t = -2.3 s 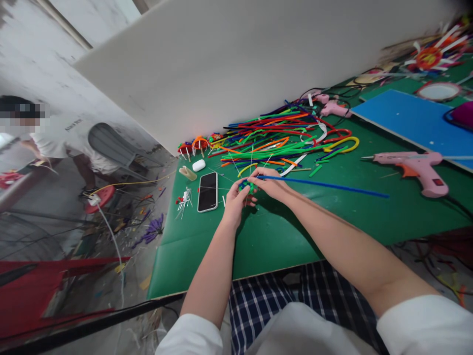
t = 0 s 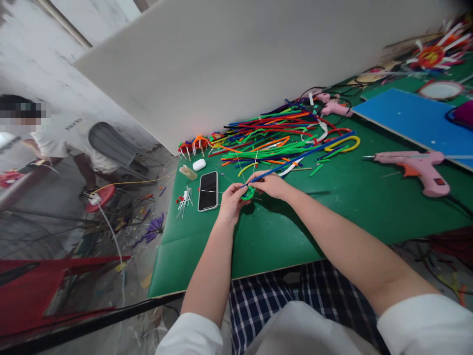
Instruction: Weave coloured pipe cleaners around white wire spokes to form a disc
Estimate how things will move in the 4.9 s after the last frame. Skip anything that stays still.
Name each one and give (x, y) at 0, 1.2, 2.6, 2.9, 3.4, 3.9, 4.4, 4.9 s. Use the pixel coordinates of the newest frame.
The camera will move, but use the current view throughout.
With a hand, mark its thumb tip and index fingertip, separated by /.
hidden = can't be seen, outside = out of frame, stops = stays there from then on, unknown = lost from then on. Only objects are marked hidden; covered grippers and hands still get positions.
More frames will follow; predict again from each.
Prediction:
blue pipe cleaner: (299, 158) (257, 131) (286, 138) (212, 134) (275, 127) (228, 126) (254, 131) (188, 187)

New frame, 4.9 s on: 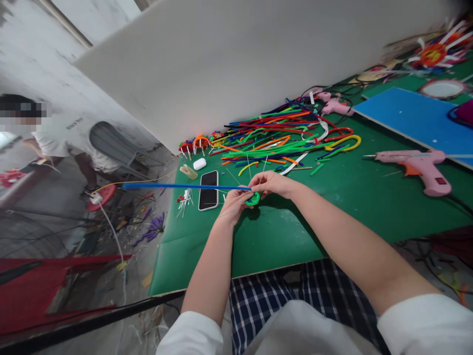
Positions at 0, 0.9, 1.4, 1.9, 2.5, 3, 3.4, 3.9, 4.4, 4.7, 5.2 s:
green woven disc with white wire spokes: (253, 199) (250, 188) (249, 191) (249, 191) (249, 194) (249, 194) (250, 194) (250, 195) stops
blue pipe cleaner: (188, 186) (188, 168) (209, 218) (212, 216) (202, 204) (207, 192) (204, 197) (203, 206) (205, 195) (207, 192) (202, 195)
left hand: (255, 192)/(252, 191) (248, 185)/(248, 182) (249, 186)/(247, 184) (249, 187)/(246, 184) (250, 188)/(247, 185) (250, 188)/(247, 184) (251, 188)/(248, 184) (252, 189)/(248, 185) (254, 191)/(252, 187) stops
right hand: (251, 190)/(251, 188) (250, 181)/(251, 181) (250, 184)/(250, 184) (249, 185)/(250, 186) (249, 186)/(251, 187) (249, 186)/(252, 188) (249, 185)/(252, 186) (249, 187)/(254, 188) (248, 190)/(258, 193) stops

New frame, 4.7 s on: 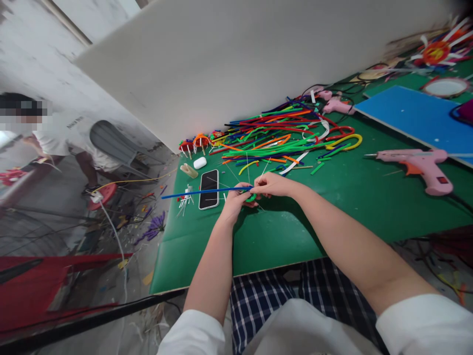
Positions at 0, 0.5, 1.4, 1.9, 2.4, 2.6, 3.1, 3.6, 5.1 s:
blue pipe cleaner: (207, 191) (202, 194) (200, 184) (196, 178) (200, 172) (202, 175) (194, 178) (253, 140) (250, 161)
right hand: (252, 192)/(257, 195) (251, 190)/(258, 195) (251, 189)/(255, 194) (249, 186)/(253, 185) (250, 189)/(250, 187) (251, 189)/(250, 188) (249, 188)/(252, 188) (250, 180)/(254, 178) (249, 184)/(251, 183)

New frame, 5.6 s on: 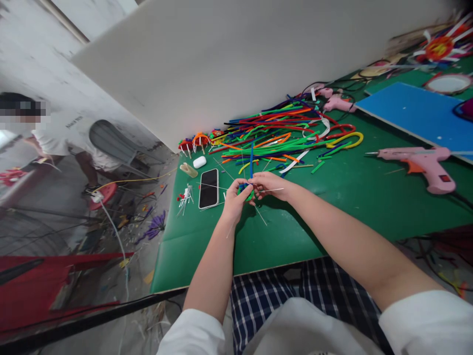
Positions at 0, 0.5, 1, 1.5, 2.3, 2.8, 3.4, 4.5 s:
green woven disc with white wire spokes: (248, 192) (246, 192) (241, 190) (243, 189) (239, 186) (237, 186) (238, 186) (241, 185)
blue pipe cleaner: (251, 162) (251, 162) (293, 154) (298, 151) (301, 173) (295, 181) (298, 176) (307, 171)
left hand: (252, 187)/(248, 185) (249, 185)/(247, 183) (243, 181)/(242, 182) (244, 181)/(247, 182) (242, 180)/(239, 180) (238, 179)/(236, 178) (239, 180)/(238, 179) (250, 184)/(245, 179)
right hand: (248, 181)/(252, 185) (247, 181)/(251, 185) (247, 183)/(246, 180) (248, 181)/(248, 181) (247, 183)/(243, 181) (246, 186)/(237, 180) (246, 183)/(240, 181) (248, 178)/(247, 180)

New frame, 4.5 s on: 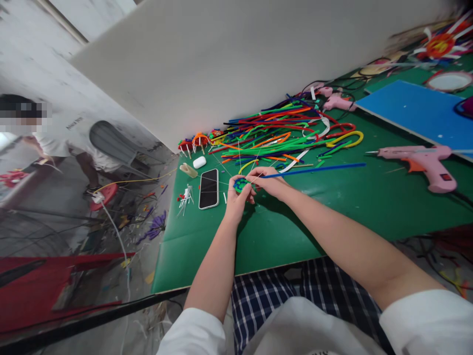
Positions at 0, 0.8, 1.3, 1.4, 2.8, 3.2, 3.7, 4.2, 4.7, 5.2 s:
blue pipe cleaner: (307, 171) (310, 170) (303, 175) (303, 175) (299, 173) (299, 170) (294, 170) (296, 167) (284, 149) (240, 148)
left hand: (250, 184)/(244, 179) (236, 181)/(246, 175) (247, 182)/(245, 181) (247, 182)/(245, 180) (245, 182)/(241, 179) (245, 183)/(242, 178) (243, 182)/(240, 180) (245, 183)/(242, 180) stops

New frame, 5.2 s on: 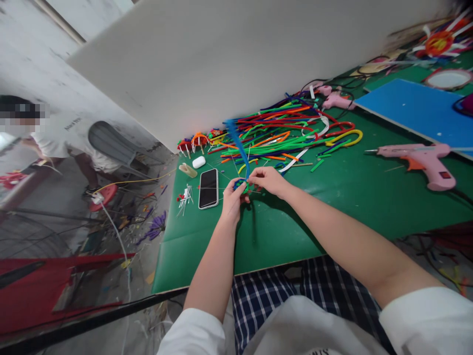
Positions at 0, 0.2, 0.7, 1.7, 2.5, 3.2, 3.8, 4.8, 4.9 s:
blue pipe cleaner: (239, 147) (288, 145) (198, 192) (214, 215) (202, 180) (210, 174) (197, 168) (216, 169) (234, 165)

